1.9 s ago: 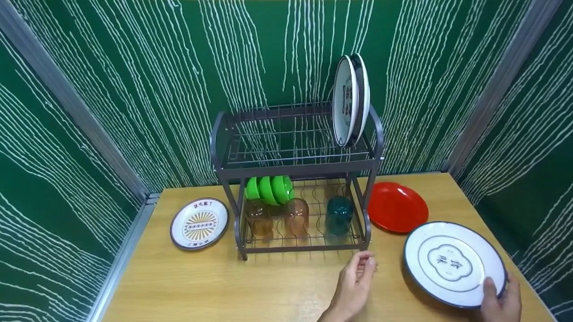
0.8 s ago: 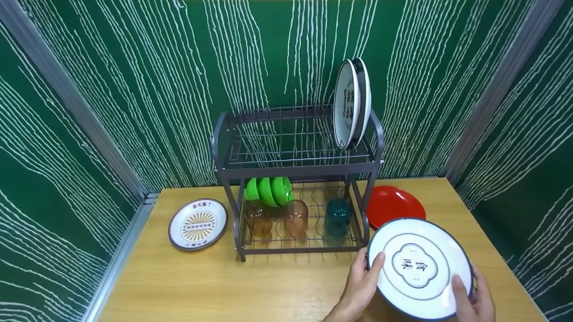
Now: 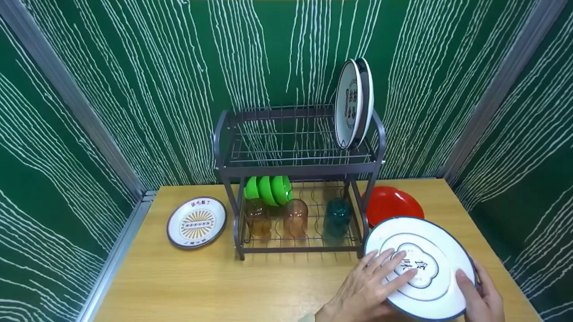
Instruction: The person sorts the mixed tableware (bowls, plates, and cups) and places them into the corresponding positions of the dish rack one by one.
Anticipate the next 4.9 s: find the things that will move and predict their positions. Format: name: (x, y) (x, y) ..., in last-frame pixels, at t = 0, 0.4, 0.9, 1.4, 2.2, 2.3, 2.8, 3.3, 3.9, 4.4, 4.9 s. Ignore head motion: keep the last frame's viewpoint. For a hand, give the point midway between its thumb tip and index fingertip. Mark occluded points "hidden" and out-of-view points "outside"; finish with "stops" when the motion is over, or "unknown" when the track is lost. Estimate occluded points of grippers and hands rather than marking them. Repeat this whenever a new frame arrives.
large white plate with blue rim and black characters: (418, 268) (414, 264) (405, 262) (396, 258) (364, 218) (361, 212) (350, 179) (338, 147) (329, 111) (333, 94) (332, 95)
left hand: (423, 290) (417, 283) (408, 284) (400, 282) (369, 243) (367, 240) (359, 210) (350, 182) (345, 148) (350, 126) (352, 121)
right hand: (480, 260) (475, 249) (471, 248) (448, 254) (414, 252) (411, 251) (399, 243) (405, 233) (422, 228) (435, 229) (434, 228)

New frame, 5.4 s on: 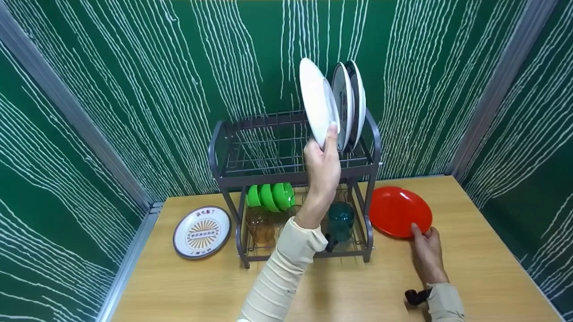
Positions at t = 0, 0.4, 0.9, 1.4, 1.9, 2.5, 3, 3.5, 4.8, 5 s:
large white plate with blue rim and black characters: (319, 104) (320, 103) (316, 108) (327, 103) (329, 101) (333, 106) stops
red plate: (400, 212) (401, 213) (401, 210) (398, 212) (399, 211) (403, 218) (410, 224) (421, 231) (422, 269) (417, 275)
left hand: (344, 126) (346, 123) (348, 126) (353, 128) (355, 119) (347, 120) (340, 133) (343, 163) (379, 245) (388, 257)
right hand: (433, 223) (433, 224) (432, 226) (432, 226) (431, 226) (445, 224) (456, 230) (473, 235) (487, 256) (481, 257)

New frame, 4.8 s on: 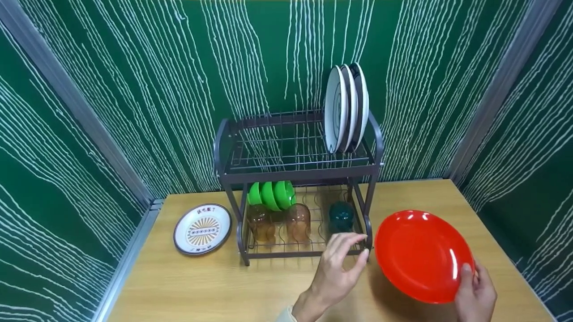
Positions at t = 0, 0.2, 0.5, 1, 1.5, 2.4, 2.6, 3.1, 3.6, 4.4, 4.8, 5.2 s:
red plate: (424, 256) (420, 260) (411, 265) (400, 271) (391, 273) (376, 259) (366, 247) (347, 206) (335, 179) (320, 149) (314, 136) (315, 128)
left hand: (379, 243) (388, 255) (402, 276) (411, 297) (403, 301) (386, 281) (374, 269) (361, 233) (349, 206) (337, 178) (333, 164) (334, 153)
right hand: (484, 257) (478, 258) (469, 261) (456, 263) (451, 262) (433, 258) (425, 258) (408, 259) (397, 239) (380, 217) (376, 211) (372, 210)

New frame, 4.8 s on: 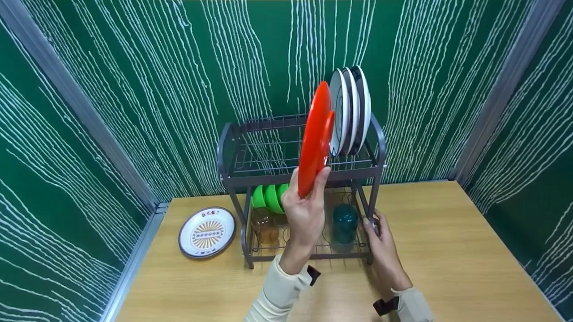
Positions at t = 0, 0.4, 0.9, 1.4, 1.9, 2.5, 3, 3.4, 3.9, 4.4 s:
red plate: (316, 139) (317, 131) (318, 121) (321, 112) (319, 112) (319, 109) (323, 110) (327, 108) (331, 109) (331, 114)
left hand: (336, 167) (336, 155) (339, 144) (341, 132) (343, 131) (346, 125) (352, 127) (354, 126) (350, 122) (332, 132)

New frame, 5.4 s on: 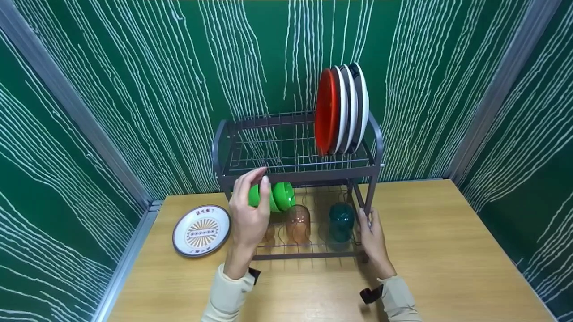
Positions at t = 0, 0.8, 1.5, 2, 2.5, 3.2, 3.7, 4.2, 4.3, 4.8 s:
left hand: (277, 174) (235, 203) (215, 216) (210, 223) (210, 230) (229, 240) (227, 239) (224, 240) (224, 240) (221, 243)

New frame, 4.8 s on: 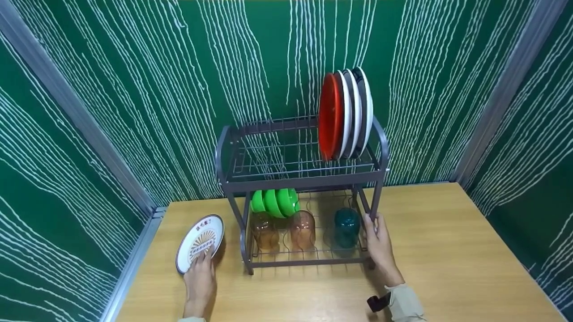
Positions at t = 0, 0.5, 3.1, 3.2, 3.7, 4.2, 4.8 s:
small white plate with sunburst pattern: (200, 244) (197, 249) (248, 289) (252, 290) (280, 290) (306, 288) (319, 289)
left hand: (225, 250) (219, 255) (275, 308) (279, 309) (312, 318) (338, 320) outside
right hand: (378, 215) (378, 216) (386, 240) (383, 243) (363, 265) (352, 285) (351, 291)

